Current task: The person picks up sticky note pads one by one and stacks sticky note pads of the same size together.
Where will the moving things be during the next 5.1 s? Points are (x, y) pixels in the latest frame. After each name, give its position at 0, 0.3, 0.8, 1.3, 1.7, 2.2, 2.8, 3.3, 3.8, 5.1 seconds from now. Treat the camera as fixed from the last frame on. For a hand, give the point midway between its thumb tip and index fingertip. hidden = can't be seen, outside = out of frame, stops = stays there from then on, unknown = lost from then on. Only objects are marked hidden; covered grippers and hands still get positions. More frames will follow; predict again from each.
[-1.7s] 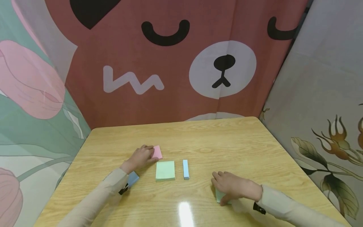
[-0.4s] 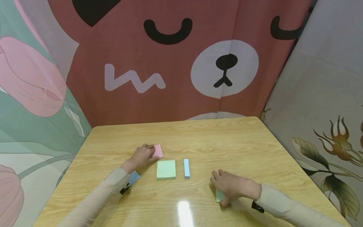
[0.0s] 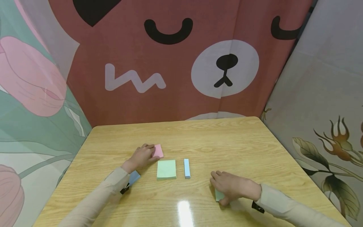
green rectangular sticky note pad: (221, 193) (220, 192) (218, 192) (217, 190) (214, 186) (212, 182) (209, 178) (206, 174) (203, 169) (202, 169)
right hand: (219, 195) (217, 194) (215, 193) (214, 192) (211, 188) (208, 183) (205, 180) (202, 176) (200, 171) (199, 172)

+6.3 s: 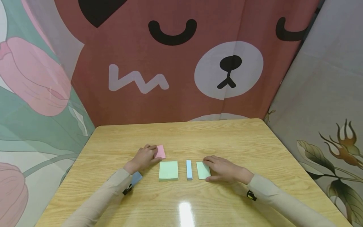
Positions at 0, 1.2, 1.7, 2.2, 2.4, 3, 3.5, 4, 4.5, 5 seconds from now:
left hand: (158, 160) (159, 160) (159, 160) (160, 160) (160, 160) (161, 158) (162, 156) (159, 156) (159, 154) (162, 152)

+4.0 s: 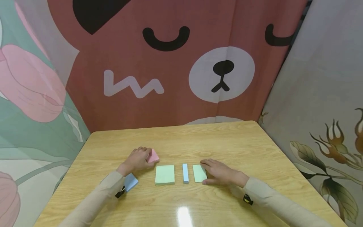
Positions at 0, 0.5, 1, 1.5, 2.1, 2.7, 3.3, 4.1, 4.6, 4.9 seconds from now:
pink sticky note pad: (153, 156) (152, 154) (155, 152) (158, 151) (159, 152) (161, 152) (165, 155) (169, 157) (175, 158) (177, 160)
left hand: (155, 160) (155, 158) (158, 156) (160, 156) (161, 153) (163, 154) (167, 156) (173, 159) (178, 160) (180, 162)

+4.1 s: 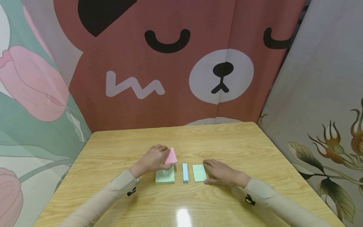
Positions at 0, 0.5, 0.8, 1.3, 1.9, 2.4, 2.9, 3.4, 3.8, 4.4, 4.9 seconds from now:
pink sticky note pad: (170, 156) (175, 158) (177, 159) (180, 159) (184, 161) (188, 162) (192, 163) (196, 166) (198, 167) (200, 170) (201, 171)
left hand: (173, 158) (178, 159) (180, 161) (182, 161) (187, 163) (190, 165) (194, 166) (198, 169) (201, 170) (202, 174) (203, 174)

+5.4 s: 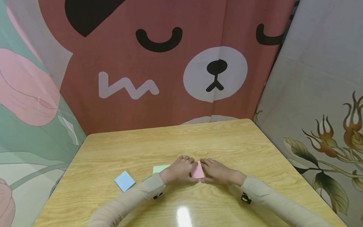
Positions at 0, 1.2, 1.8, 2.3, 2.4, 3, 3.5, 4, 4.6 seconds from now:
left hand: (200, 173) (200, 173) (200, 171) (199, 167) (198, 165) (197, 164) (194, 163) (189, 161) (185, 159)

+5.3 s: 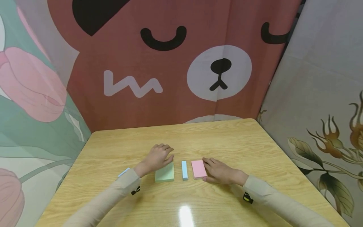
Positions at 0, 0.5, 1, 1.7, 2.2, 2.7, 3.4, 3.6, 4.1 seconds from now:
left hand: (175, 154) (167, 154) (162, 156) (154, 159) (148, 162) (142, 166) (137, 176) stops

